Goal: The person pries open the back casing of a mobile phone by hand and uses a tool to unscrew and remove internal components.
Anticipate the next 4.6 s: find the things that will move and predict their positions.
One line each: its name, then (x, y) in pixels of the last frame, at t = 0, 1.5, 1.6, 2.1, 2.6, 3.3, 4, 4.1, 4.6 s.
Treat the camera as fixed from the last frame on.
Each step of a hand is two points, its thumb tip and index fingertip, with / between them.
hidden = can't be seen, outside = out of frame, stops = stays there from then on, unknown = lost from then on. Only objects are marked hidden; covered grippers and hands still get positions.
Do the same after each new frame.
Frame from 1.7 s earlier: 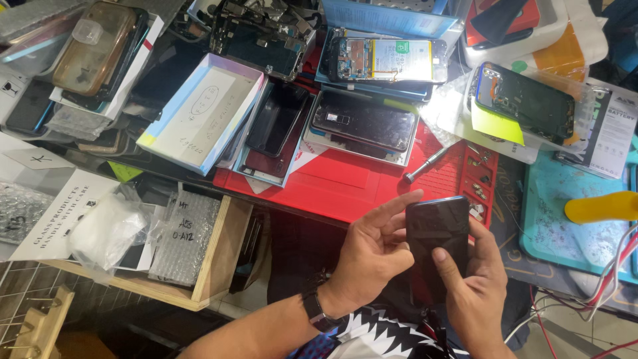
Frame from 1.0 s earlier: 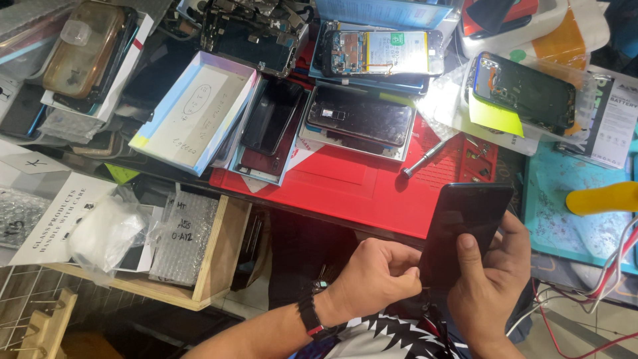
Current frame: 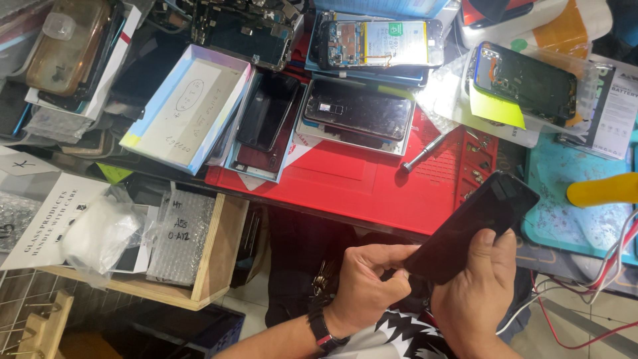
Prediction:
smartphone body: (471, 228) (418, 215) (420, 211) (435, 206) (436, 214) (446, 211) (425, 179) (426, 180) (446, 197)
dark blue phone back cover: (471, 228) (418, 215) (420, 211) (435, 206) (436, 214) (446, 211) (423, 177) (424, 178) (445, 195)
left hand: (405, 273)/(421, 250) (369, 219)/(391, 200) (375, 213)/(394, 194) (391, 199)/(409, 178) (407, 210)/(418, 177) (419, 249)/(431, 224) (396, 205)/(408, 174) (397, 208)/(411, 175) (416, 220)/(428, 194)
right hand: (490, 232)/(476, 230) (410, 240)/(440, 180) (409, 234)/(446, 175) (414, 236)/(460, 158) (429, 209)/(460, 164) (447, 200)/(466, 164) (403, 218)/(448, 139) (399, 216)/(445, 140) (414, 223)/(478, 162)

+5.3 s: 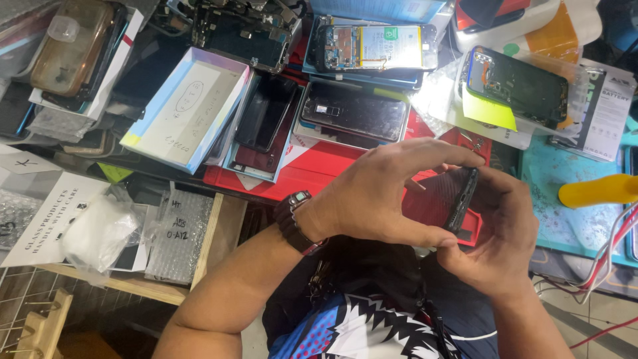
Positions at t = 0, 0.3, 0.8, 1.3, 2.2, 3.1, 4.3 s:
smartphone body: (462, 202) (461, 200) (458, 200) (456, 195) (459, 202) (414, 186) (421, 182)
dark blue phone back cover: (441, 202) (440, 198) (438, 199) (435, 195) (432, 202) (412, 186) (418, 182)
left hand: (451, 245)/(477, 161) (449, 238)/(470, 163) (449, 241)/(461, 159) (448, 236)/(455, 150) (434, 242)/(455, 150) (385, 208)/(391, 140) (413, 162)/(420, 125)
right hand: (434, 235)/(479, 169) (439, 234)/(477, 163) (438, 233)/(468, 162) (442, 232)/(466, 160) (445, 240)/(469, 161) (412, 249)/(418, 174) (401, 237)/(436, 162)

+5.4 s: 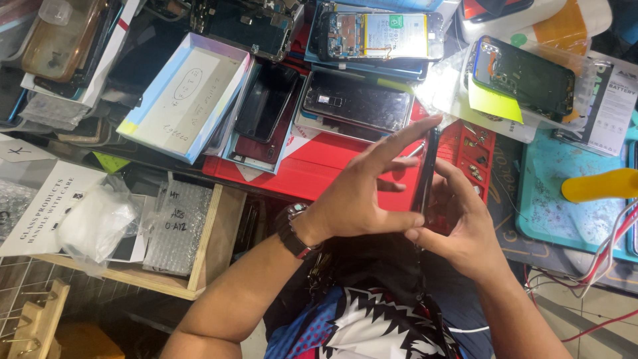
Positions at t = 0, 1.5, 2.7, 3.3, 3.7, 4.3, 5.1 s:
smartphone body: (428, 175) (409, 185) (431, 188) (437, 176) (438, 179) (427, 178) (421, 181)
dark blue phone back cover: (426, 175) (409, 185) (431, 191) (437, 178) (438, 181) (425, 181) (421, 181)
left hand: (420, 222)/(427, 123) (379, 159)/(392, 135) (377, 180)/(392, 174) (385, 183)/(372, 182) (386, 182)/(377, 184) (364, 182)/(382, 167) (366, 176)/(386, 157)
right hand: (407, 232)/(424, 161) (384, 223)/(430, 163) (460, 202)/(441, 180) (472, 200)/(427, 175) (473, 206)/(429, 176) (455, 195)/(431, 171) (441, 207)/(445, 155)

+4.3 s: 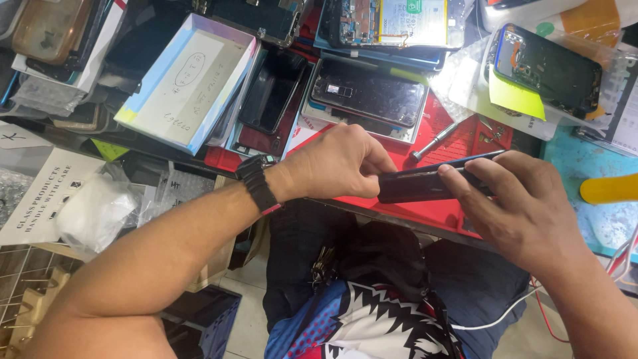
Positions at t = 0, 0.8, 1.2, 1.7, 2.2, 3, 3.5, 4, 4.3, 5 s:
smartphone body: (439, 181) (429, 184) (427, 183) (412, 174) (390, 170) (396, 171) (415, 172) (398, 179) (394, 194) (386, 192)
dark blue phone back cover: (437, 183) (429, 184) (427, 183) (412, 174) (387, 170) (376, 189) (368, 193) (365, 200) (338, 181) (331, 167)
left hand: (372, 183)/(390, 167) (373, 176)/(396, 157) (366, 181)/(387, 171) (351, 161)/(369, 144) (364, 176)/(358, 107) (386, 187)/(375, 115) (370, 190)/(362, 119) (363, 195)/(348, 132) (365, 179)/(333, 115) (356, 181)/(337, 122)
right hand: (468, 199)/(444, 174) (452, 211)/(460, 157) (447, 205)/(464, 159) (422, 206)/(450, 153) (388, 204)/(417, 161) (410, 204)/(407, 161) (450, 187)/(421, 178) (434, 190)/(408, 180) (421, 188)/(400, 179) (407, 183)/(408, 168)

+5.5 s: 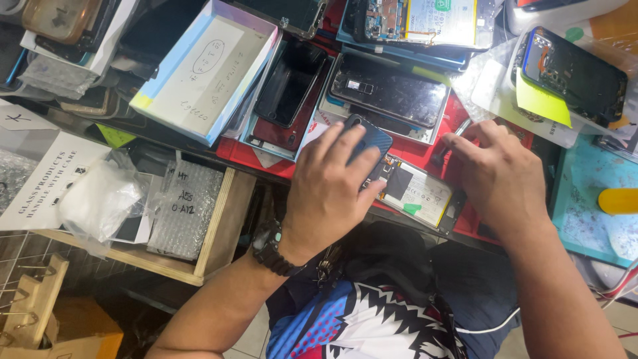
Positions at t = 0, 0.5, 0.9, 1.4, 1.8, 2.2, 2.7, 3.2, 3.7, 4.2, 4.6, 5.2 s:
dark blue phone back cover: (357, 163) (357, 160) (363, 163) (367, 164) (366, 165) (365, 168) (374, 216) stops
silver precision screwdriver: (459, 132) (461, 143) (433, 138) (428, 137) (425, 137) (421, 141) (428, 138) (443, 132) (444, 132) (445, 133) (446, 137) (451, 133)
left hand: (381, 185)/(375, 149) (389, 208)/(396, 170) (399, 200)/(396, 170) (401, 182)/(399, 166) (401, 191)/(396, 172) (398, 193)/(391, 180) (391, 147)/(390, 144) (359, 103)/(362, 100) (352, 93)/(356, 82) (360, 94)/(362, 77) (405, 151)/(403, 148) (406, 149)/(400, 152)
right hand: (471, 163)/(449, 142) (451, 147)/(463, 129) (430, 142)/(453, 111) (429, 142)/(445, 114) (416, 140)/(427, 112) (418, 138)/(425, 114) (410, 142)/(416, 111) (423, 134)/(425, 106) (427, 131)/(431, 99) (436, 130)/(435, 95) (435, 132)/(437, 96) (446, 128)/(437, 98)

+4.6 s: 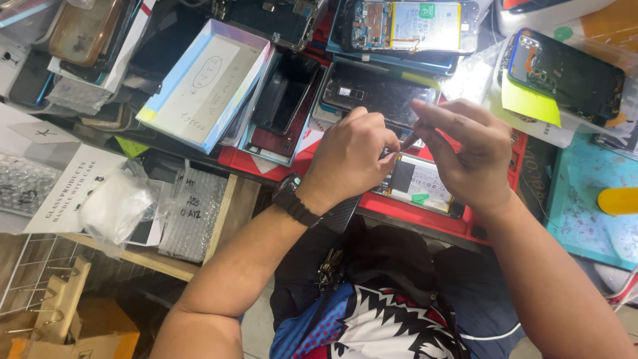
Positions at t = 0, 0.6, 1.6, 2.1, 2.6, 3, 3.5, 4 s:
silver precision screwdriver: (413, 138) (416, 135) (445, 125) (444, 124) stops
right hand: (418, 134)/(414, 101) (428, 131)/(416, 103) (463, 117)/(475, 89) (457, 116)/(469, 91) stops

